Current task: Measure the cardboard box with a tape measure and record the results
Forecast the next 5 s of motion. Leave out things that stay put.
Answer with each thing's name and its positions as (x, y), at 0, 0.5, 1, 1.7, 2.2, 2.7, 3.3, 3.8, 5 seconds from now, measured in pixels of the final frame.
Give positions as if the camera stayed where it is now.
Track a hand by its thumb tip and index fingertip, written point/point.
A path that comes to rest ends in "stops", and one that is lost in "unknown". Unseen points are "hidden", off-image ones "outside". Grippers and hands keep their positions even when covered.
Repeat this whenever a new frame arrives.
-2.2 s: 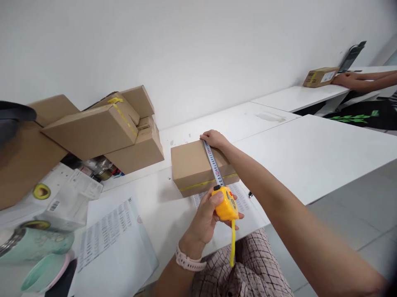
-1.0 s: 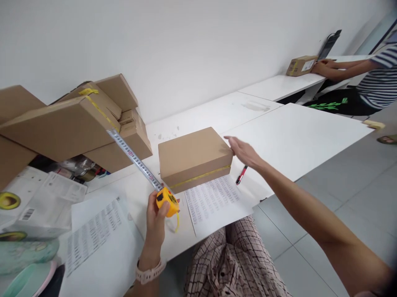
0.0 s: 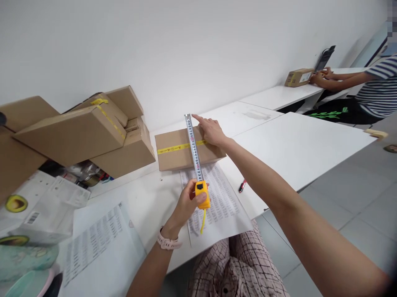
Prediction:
cardboard box with yellow tape stripe: (188, 148) (187, 148) (188, 148) (196, 164) stops
yellow tape measure: (202, 195) (204, 206) (203, 207) (210, 283) (195, 240) (168, 161) (175, 162) stops
red and black pen: (243, 186) (243, 186) (243, 186) (243, 186) (243, 186) (248, 186) (242, 204) (231, 208) (232, 207)
left hand: (207, 192)/(204, 186) (208, 201)/(205, 194) (207, 206)/(205, 195) outside/(216, 260) (203, 250)/(187, 216) (182, 171)/(166, 153) (227, 243)/(225, 221) (223, 240)/(225, 221) (224, 236)/(224, 221)
right hand: (206, 132)/(193, 116) (200, 128)/(189, 126) (198, 129)/(190, 125) (271, 176)/(247, 174) (234, 203)/(231, 202) (245, 176)/(245, 172) (233, 203)/(236, 205) (213, 207)/(219, 207) (217, 208)/(226, 214)

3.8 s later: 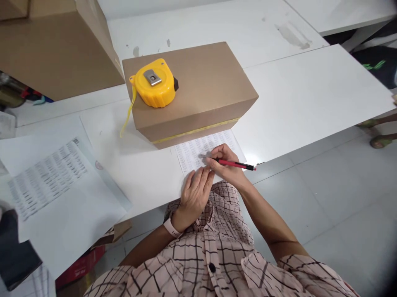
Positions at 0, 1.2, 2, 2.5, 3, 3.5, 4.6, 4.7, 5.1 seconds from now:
yellow tape measure: (155, 84) (155, 84) (155, 84) (155, 84) (155, 84) (155, 84) (155, 84) (153, 86) (169, 86)
red and black pen: (233, 164) (231, 162) (233, 162) (232, 161) (232, 162) (232, 161) (222, 148) (220, 144) (243, 160)
left hand: (207, 186)/(214, 171) (210, 183)/(212, 171) (210, 183)/(213, 171) (210, 183)/(213, 171) (210, 183)/(215, 169) (210, 184)/(215, 169) (192, 160)/(189, 144) (173, 125)/(153, 92) (170, 74)/(165, 51)
right hand: (206, 158)/(212, 158) (208, 159)/(218, 166) (210, 157)/(219, 164) (210, 158)/(219, 165) (210, 157)/(219, 165) (211, 157)/(219, 164) (237, 143)/(229, 138) (236, 143)/(230, 134) (267, 115)/(253, 111)

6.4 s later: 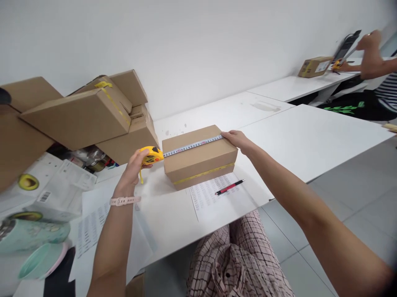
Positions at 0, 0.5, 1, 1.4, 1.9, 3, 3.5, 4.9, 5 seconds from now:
cardboard box with yellow tape stripe: (200, 157) (200, 157) (200, 157) (200, 157) (200, 157) (202, 149) (199, 151) (199, 165) (202, 169)
yellow tape measure: (151, 156) (151, 158) (219, 195) (221, 192) (173, 198) (158, 161) (201, 222) (137, 200) (148, 198)
left hand: (150, 150)/(151, 151) (153, 157)/(155, 153) (223, 191)/(222, 185) (223, 180)/(224, 180) (182, 197)/(169, 183) (167, 162)/(159, 149) (202, 220)/(202, 199) (130, 205)/(140, 188) (140, 197)/(151, 186)

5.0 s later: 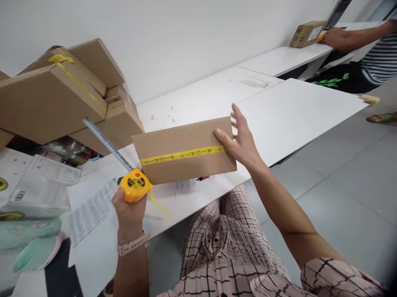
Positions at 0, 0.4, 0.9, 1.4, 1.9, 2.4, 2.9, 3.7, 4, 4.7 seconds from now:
cardboard box with yellow tape stripe: (185, 152) (194, 124) (193, 129) stops
yellow tape measure: (135, 186) (157, 171) (154, 166) (197, 210) (161, 133) (167, 126) stops
red and black pen: (203, 178) (203, 178) (203, 178) (203, 178) (212, 159) (236, 158) (224, 156) (222, 160) stops
left hand: (123, 186)/(134, 173) (157, 175)/(153, 162) (163, 170)/(152, 158) (202, 227)/(200, 191) (173, 144)/(158, 120) (201, 183)/(204, 176) (217, 201)/(215, 179) stops
right hand: (217, 132)/(227, 103) (235, 119)/(242, 95) (232, 131)/(233, 117) (260, 154)/(245, 149) (225, 154)/(219, 152) (231, 155)/(232, 158) (208, 159)/(213, 162) (209, 163)/(215, 166) stops

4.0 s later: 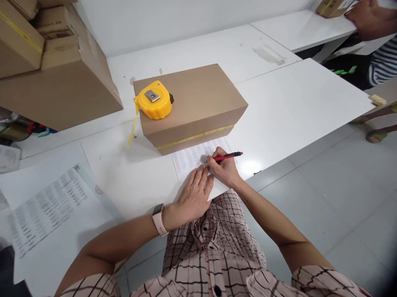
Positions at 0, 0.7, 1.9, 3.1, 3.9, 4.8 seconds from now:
yellow tape measure: (154, 101) (154, 101) (154, 101) (154, 101) (198, 118) (94, 104)
red and black pen: (225, 157) (226, 156) (226, 155) (238, 150) (234, 151) (234, 151)
left hand: (211, 199)/(212, 174) (211, 198)/(212, 175) (211, 199)/(212, 175) (212, 196)/(212, 176) (198, 102)/(198, 94) (88, 89)/(102, 94)
right hand: (207, 157)/(215, 162) (208, 158)/(215, 162) (210, 157)/(217, 161) (245, 148)/(238, 139) (268, 109)/(242, 110) (237, 72)/(242, 73)

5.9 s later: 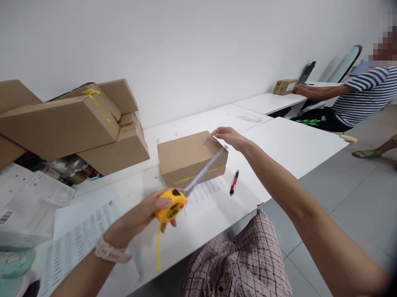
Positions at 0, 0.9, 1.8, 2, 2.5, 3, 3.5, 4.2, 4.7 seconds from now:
cardboard box with yellow tape stripe: (191, 160) (191, 160) (191, 160) (191, 160) (191, 160) (193, 159) (188, 143) (184, 143) (184, 143)
yellow tape measure: (171, 205) (198, 184) (227, 205) (225, 204) (212, 196) (161, 187) (157, 161) (202, 201) (210, 199)
left hand: (174, 197)/(185, 192) (201, 177)/(198, 169) (221, 182)/(227, 186) (221, 182)/(226, 186) (209, 183)/(209, 181) (165, 181)/(161, 175) (164, 155)/(159, 152) (208, 193)/(203, 187) (215, 193)/(208, 186)
right hand: (213, 138)/(212, 138) (196, 146)/(194, 149) (189, 135)/(190, 137) (190, 136)/(191, 138) (193, 122)/(193, 128) (216, 146)/(215, 140) (201, 117)/(200, 123) (188, 118)/(197, 124) (186, 119)/(197, 123)

